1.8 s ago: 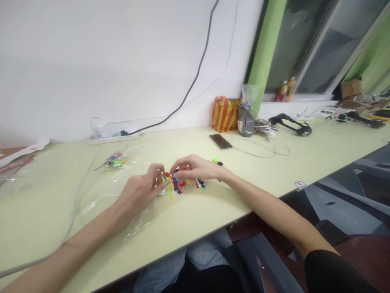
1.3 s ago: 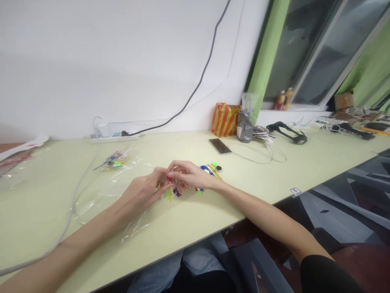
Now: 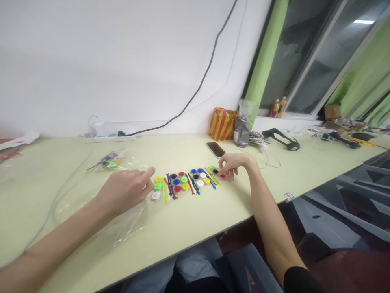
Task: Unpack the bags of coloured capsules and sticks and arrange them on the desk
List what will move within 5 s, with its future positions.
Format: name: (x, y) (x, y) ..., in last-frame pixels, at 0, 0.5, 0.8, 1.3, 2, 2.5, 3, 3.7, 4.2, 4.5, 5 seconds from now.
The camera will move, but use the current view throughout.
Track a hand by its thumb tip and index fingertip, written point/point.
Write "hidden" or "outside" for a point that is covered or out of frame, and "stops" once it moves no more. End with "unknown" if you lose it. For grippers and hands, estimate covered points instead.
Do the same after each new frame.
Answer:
large clear plastic bag: (107, 212) (100, 211) (99, 209) (100, 215) (114, 215) (123, 212) (115, 202) (105, 188) (105, 190) stops
small clear plastic bag: (111, 160) (111, 160) (111, 160) (111, 160) (111, 160) (106, 166) (158, 144) (183, 141) (168, 110) (112, 190) hidden
yellow round capsule: hidden hidden hidden hidden hidden hidden hidden (186, 150) (190, 158) (190, 158) (193, 152)
green round capsule: hidden hidden hidden hidden hidden hidden hidden (181, 141) (180, 160) stops
black stick: (93, 168) (93, 168) (93, 168) (93, 168) (93, 168) (94, 169) (153, 142) (177, 139) (169, 161) stops
left hand: (147, 180)/(146, 184) (132, 190)/(129, 197) (128, 187)/(130, 190) (119, 181)/(108, 195) (132, 195)/(131, 201) (129, 197)/(136, 199) unknown
right hand: (218, 178)/(224, 173) (216, 167)/(225, 169) (217, 166)/(224, 167) (217, 163)/(224, 165) (200, 154)/(203, 157) (109, 172)/(103, 162) (161, 145)/(158, 144) (189, 132)/(183, 134) (176, 109)/(169, 110) (129, 183)/(117, 184) (188, 153)/(188, 154)

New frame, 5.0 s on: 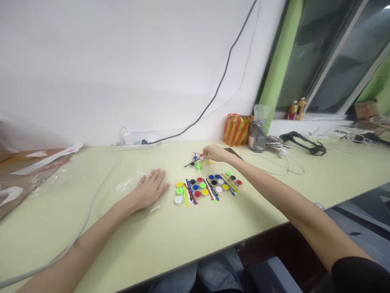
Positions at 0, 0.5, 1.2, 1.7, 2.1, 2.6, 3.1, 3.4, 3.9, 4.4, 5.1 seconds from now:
large clear plastic bag: (137, 190) (133, 182) (119, 181) stops
yellow round capsule: (211, 157) (214, 152) (171, 173) (178, 177) (179, 183) (170, 173) (173, 182) (174, 183) stops
yellow stick: hidden (213, 151) (167, 168) (178, 173) (180, 178) (203, 166) (197, 164) (193, 165) (180, 178) (161, 197) (158, 198)
left hand: (167, 182)/(164, 170) (162, 171)/(162, 158) (177, 173)/(173, 170) (180, 180)/(176, 184) (182, 185)/(177, 189) (172, 175)/(175, 172) (176, 184)/(176, 182) (176, 185)/(177, 183) (163, 181)/(157, 188) (157, 179)/(149, 186) (157, 194)/(152, 194)
right hand: (205, 158)/(204, 158) (213, 155)/(212, 153) (181, 181)/(180, 181) (180, 179)/(182, 180) (181, 182)/(185, 184) (198, 156)/(200, 161) (194, 162)/(197, 166) (192, 165)/(194, 168) (176, 176)/(181, 182) (172, 177)/(176, 185) (205, 152)/(206, 162)

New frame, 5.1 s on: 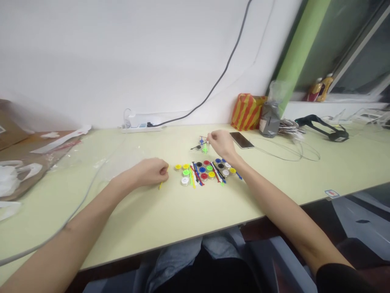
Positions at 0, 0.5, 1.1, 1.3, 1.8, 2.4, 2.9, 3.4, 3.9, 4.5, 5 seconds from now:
yellow stick: (163, 179) (164, 179) (168, 181) (170, 181) (173, 181) (174, 180) (172, 183) stops
green round capsule: (205, 149) (205, 149) (205, 149) (205, 149) (205, 149) (204, 150) (196, 153) (182, 157) (180, 157) (179, 164) (177, 170)
green stick: (205, 152) (205, 152) (205, 152) (205, 152) (205, 152) (205, 154) (198, 153) (185, 151) (195, 137) stops
left hand: (162, 176)/(157, 175) (168, 170)/(159, 175) (166, 176)/(161, 177) (168, 177)/(161, 177) (172, 178)/(163, 179) (171, 173)/(165, 175) (173, 163)/(168, 168) (185, 160)/(183, 159) (183, 161)/(182, 158) (181, 168)/(182, 164) (178, 173)/(181, 171)
right hand: (210, 135)/(211, 145) (209, 135)/(211, 145) (209, 135)/(211, 145) (209, 135)/(211, 145) (209, 136)/(210, 145) (203, 145)/(206, 148) (214, 142)/(213, 142) (180, 154)/(186, 156) (192, 139)/(200, 143) stops

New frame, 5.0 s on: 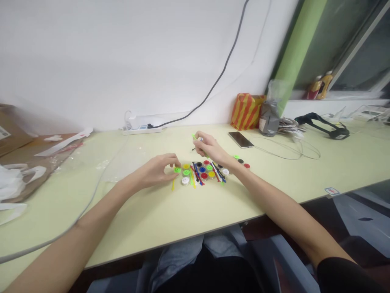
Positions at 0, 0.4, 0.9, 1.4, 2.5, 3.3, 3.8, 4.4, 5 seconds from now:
green stick: (196, 138) (195, 138) (194, 139) (193, 139) (181, 163) (177, 164) (165, 184) (168, 184) (170, 183)
left hand: (179, 173)/(181, 171) (181, 175)/(183, 173) (182, 176)/(184, 174) (181, 176)/(182, 175) (180, 166)/(169, 173) (174, 164)/(166, 170) (167, 178)/(159, 178) (171, 177)/(160, 180) (171, 175)/(161, 178)
right hand: (192, 141)/(198, 143) (192, 143)/(198, 144) (191, 144)/(197, 144) (191, 145)/(196, 145) (180, 155)/(185, 153) (182, 152)/(184, 150) (187, 152)/(186, 151) (187, 154)/(185, 154) (188, 154)/(185, 155)

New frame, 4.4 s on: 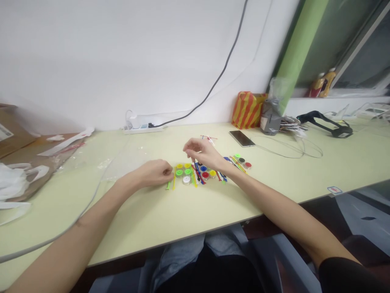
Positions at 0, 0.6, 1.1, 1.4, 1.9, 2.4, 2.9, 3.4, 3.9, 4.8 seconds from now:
black round capsule: hidden hidden (199, 146) (199, 146) (200, 151) (182, 153) (180, 156) (179, 155) (181, 159) (174, 173)
black stick: hidden hidden (196, 148) (196, 148) (197, 153) (181, 148) (185, 148) (197, 142) stops
left hand: (172, 176)/(161, 179) (172, 174)/(162, 177) (172, 175)/(162, 177) (171, 168)/(162, 172) (172, 162)/(167, 168) (186, 160)/(181, 153) (179, 161)/(184, 157) (180, 161)/(186, 155) (184, 163)/(187, 159) (180, 180)/(177, 176)
right hand: (188, 153)/(186, 153) (189, 153)/(186, 154) (213, 142)/(204, 139) (210, 146)/(196, 143) (201, 151)/(197, 153) (184, 148)/(183, 151) (182, 150)/(189, 153) (193, 137)/(198, 141) (194, 136)/(199, 140) (196, 135)/(200, 139)

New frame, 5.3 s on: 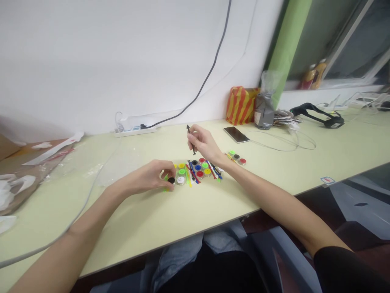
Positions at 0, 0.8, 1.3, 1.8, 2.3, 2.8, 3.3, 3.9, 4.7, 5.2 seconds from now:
black stick: (191, 140) (177, 153) (171, 161) (170, 160) (157, 182) (158, 180) (161, 180) (159, 182) (158, 185) (158, 185)
blue capsule on a stick: (195, 138) (195, 138) (195, 138) (195, 138) (195, 138) (195, 138) (195, 138) (195, 138) (170, 152) (172, 152)
left hand: (176, 187)/(173, 181) (175, 162)/(174, 165) (172, 164)/(161, 173) (168, 165)/(162, 171) (162, 175)/(153, 181) (166, 172)/(153, 181) (166, 169)/(156, 180) (164, 171)/(151, 180) (169, 155)/(172, 149) (174, 154)/(174, 157)
right hand: (186, 135)/(191, 138) (173, 148)/(180, 155) (174, 152)/(175, 154) (178, 154)/(174, 150) (185, 151)/(179, 152) (184, 153)/(177, 154) (185, 152)/(178, 155) (202, 137)/(200, 136) (169, 154)/(169, 150) (167, 154)/(173, 152)

